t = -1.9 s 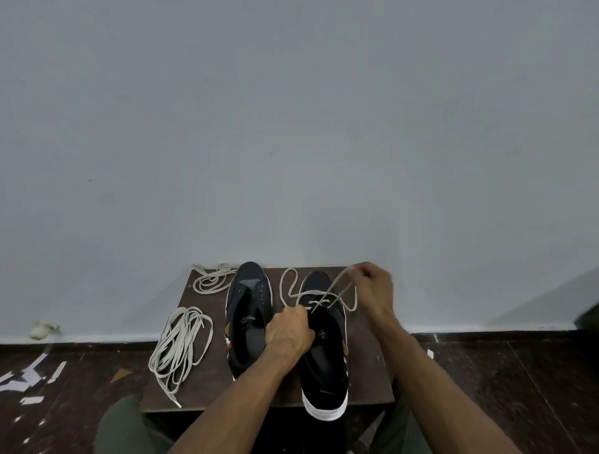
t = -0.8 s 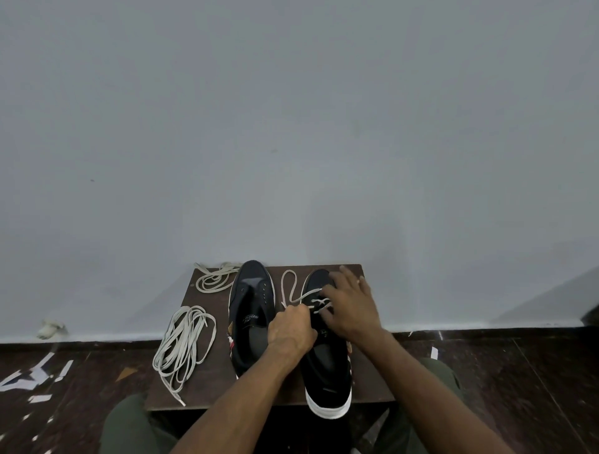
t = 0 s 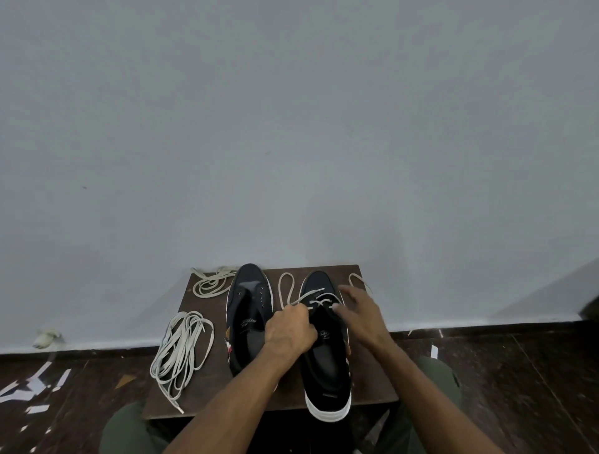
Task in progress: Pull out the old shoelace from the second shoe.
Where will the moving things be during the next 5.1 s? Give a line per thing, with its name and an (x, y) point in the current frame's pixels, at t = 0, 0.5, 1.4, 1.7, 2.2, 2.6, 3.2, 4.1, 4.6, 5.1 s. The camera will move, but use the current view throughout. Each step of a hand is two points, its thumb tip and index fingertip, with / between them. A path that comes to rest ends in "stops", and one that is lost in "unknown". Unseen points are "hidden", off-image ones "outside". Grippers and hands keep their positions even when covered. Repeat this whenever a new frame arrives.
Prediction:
old off-white shoelace: (316, 297) (331, 299) (320, 299) (334, 301) (335, 304) (313, 292) (327, 301) (329, 300) (306, 292) (304, 284)
left hand: (307, 321)/(301, 318) (313, 295)/(314, 296) (301, 285)/(304, 286) (314, 302)/(310, 304) (318, 298)/(321, 295) (289, 261)/(296, 252) (317, 293)/(321, 290) (318, 296)/(320, 294) (290, 230)/(296, 229) (268, 243)/(275, 236)
right hand: (335, 306)/(337, 290) (335, 322)/(332, 318) (340, 326)/(333, 322) (340, 326)/(334, 324) (339, 324)/(334, 324) (340, 325)/(336, 328) (340, 325)/(336, 327) (340, 325)/(334, 324) (341, 326)/(335, 327) (344, 327)/(339, 328)

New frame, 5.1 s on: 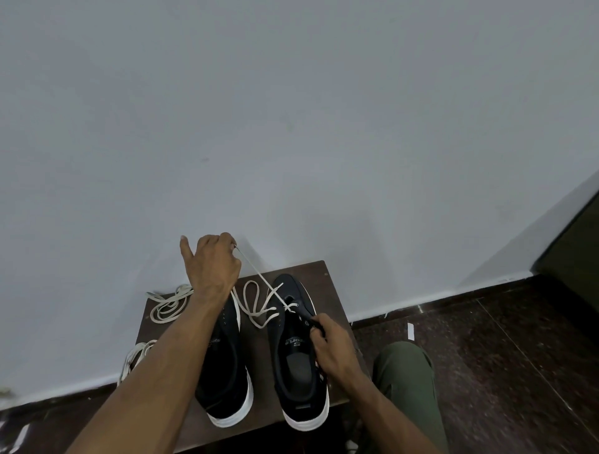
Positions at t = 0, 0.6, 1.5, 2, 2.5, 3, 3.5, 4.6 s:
old off-white shoelace: (267, 292) (267, 306) (265, 291) (263, 293) (268, 292) (285, 292) (274, 291) (268, 305)
left hand: (222, 255)/(230, 247) (264, 267)/(257, 256) (267, 328)/(265, 321) stops
right hand: (313, 329)/(308, 332) (313, 330)/(309, 332) (299, 292)/(303, 298) (282, 307)/(287, 305) (293, 293)/(293, 268) (311, 250)/(308, 253) (300, 290)/(304, 297) (298, 292)/(303, 293)

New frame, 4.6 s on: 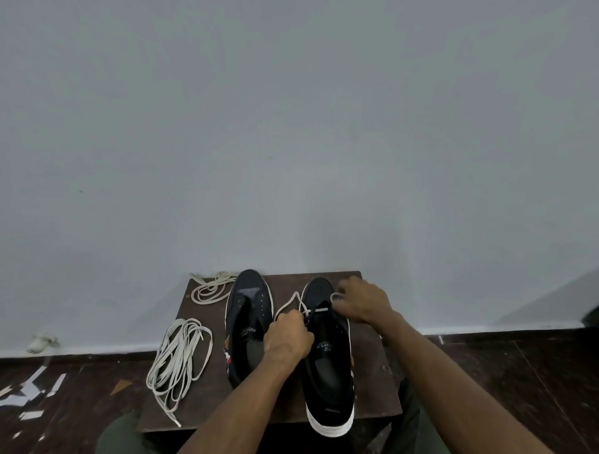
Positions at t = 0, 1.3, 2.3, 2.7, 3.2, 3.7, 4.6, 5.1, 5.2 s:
old off-white shoelace: (304, 305) (346, 284) (340, 222) (358, 226) (328, 165) (335, 155) (329, 238) (246, 288) (223, 288)
left hand: (302, 328)/(300, 322) (303, 327)/(298, 320) (340, 251)/(327, 231) (340, 226)/(331, 206) (323, 117)/(329, 126) (299, 3)/outside (314, 259)/(327, 267) (228, 244)/(239, 244) (213, 240)/(230, 238)
right hand: (337, 298)/(340, 300) (354, 277)/(360, 285) (316, 178)/(325, 206) (340, 211)/(344, 229) (366, 261)/(369, 239) (332, 218)/(326, 200) (368, 196)/(371, 176) (279, 318)/(272, 311) (266, 324)/(260, 306)

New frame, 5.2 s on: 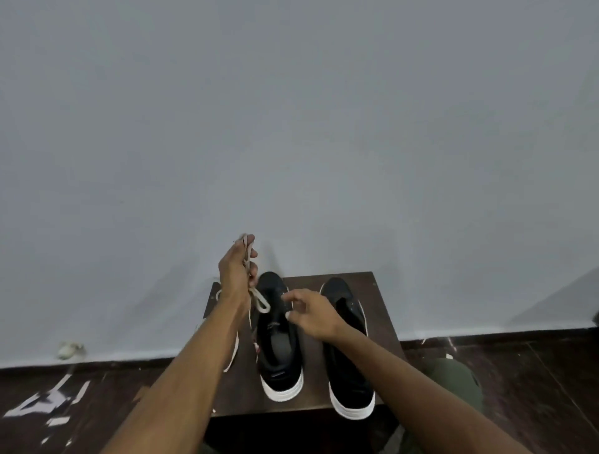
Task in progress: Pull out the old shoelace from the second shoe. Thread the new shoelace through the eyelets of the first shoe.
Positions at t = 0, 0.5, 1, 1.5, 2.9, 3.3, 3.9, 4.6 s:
old off-white shoelace: (253, 281) (249, 280) (232, 287) stops
new white shoelace: (232, 351) (232, 351) (204, 348) (203, 343) (316, 187) (331, 219) (309, 314) (313, 317)
left hand: (241, 240)/(256, 239) (243, 288)/(248, 285) (215, 321)/(217, 319) (224, 311)/(223, 318) (311, 261)/(318, 261) (291, 208)/(303, 208) (299, 257)/(302, 255) (293, 264)/(293, 268)
right hand: (289, 316)/(282, 301) (269, 334)/(260, 313) (267, 329)/(261, 315) (269, 317)/(264, 302) (358, 57)/(332, 84) (351, 140)/(338, 157) (299, 265)/(306, 273) (300, 263)/(303, 270)

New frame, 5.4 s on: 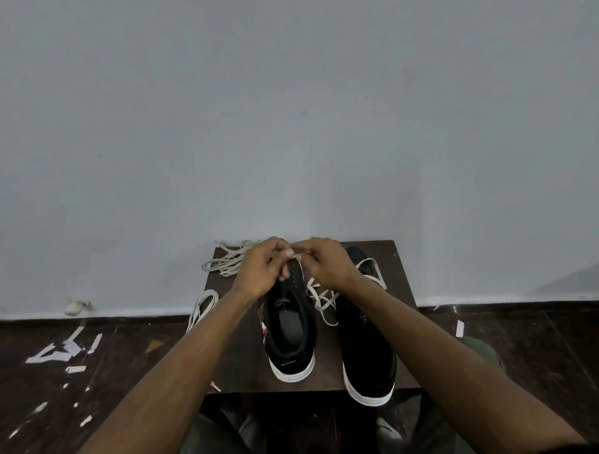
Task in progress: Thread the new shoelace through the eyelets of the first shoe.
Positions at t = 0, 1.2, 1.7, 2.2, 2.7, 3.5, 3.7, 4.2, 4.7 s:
new white shoelace: (324, 299) (323, 303) (323, 301) (323, 300) (339, 274) (286, 281) (280, 283) (289, 288) (300, 288)
black sneaker with white sole: (288, 318) (287, 325) (285, 325) (281, 326) (275, 326) (271, 324) (277, 332) (283, 342) (284, 336)
left hand: (288, 250)/(291, 254) (291, 288)/(299, 281) (269, 278)/(274, 277) (281, 292)/(277, 294) (256, 301)/(265, 297) (261, 272)/(263, 280) (226, 220)/(233, 215) (239, 196)/(243, 202) (263, 267)/(265, 285)
right hand: (300, 256)/(290, 252) (309, 275)/(303, 280) (282, 277)/(277, 274) (288, 276)/(280, 281) (280, 281)/(277, 287) (279, 293)/(288, 282) (288, 304)/(291, 289) (293, 317)/(298, 306) (295, 319)/(300, 308)

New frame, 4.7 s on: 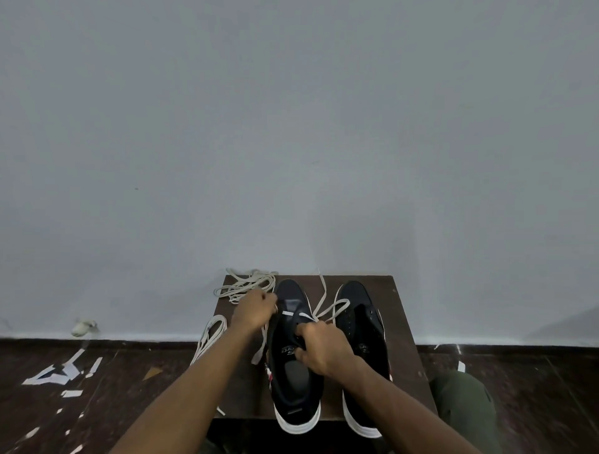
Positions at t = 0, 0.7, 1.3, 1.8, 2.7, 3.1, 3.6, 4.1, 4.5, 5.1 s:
new white shoelace: (305, 316) (254, 237) (261, 220) (294, 196) (321, 273) (331, 291) (328, 306) (310, 275) (321, 285) (319, 289)
black sneaker with white sole: (293, 357) (294, 340) (294, 337) (294, 337) (294, 337) (294, 337) (294, 337) (293, 347) stops
left hand: (272, 295)/(273, 312) (220, 131)/(216, 131) (244, 133)/(252, 136) (270, 94)/(279, 92) (307, 223)/(314, 217) (304, 224)/(321, 235) (315, 271)/(320, 285) (282, 318)/(285, 318) (263, 324)/(272, 334) (264, 326)/(276, 331)
right hand: (299, 346)/(304, 336) (287, 350)/(300, 339) (312, 293)/(303, 292) (298, 116)/(288, 109) (331, 150)/(319, 142) (322, 238)/(317, 235) (307, 258)/(308, 269) (295, 299)/(293, 306) (288, 318)/(284, 322) (284, 317)/(281, 322)

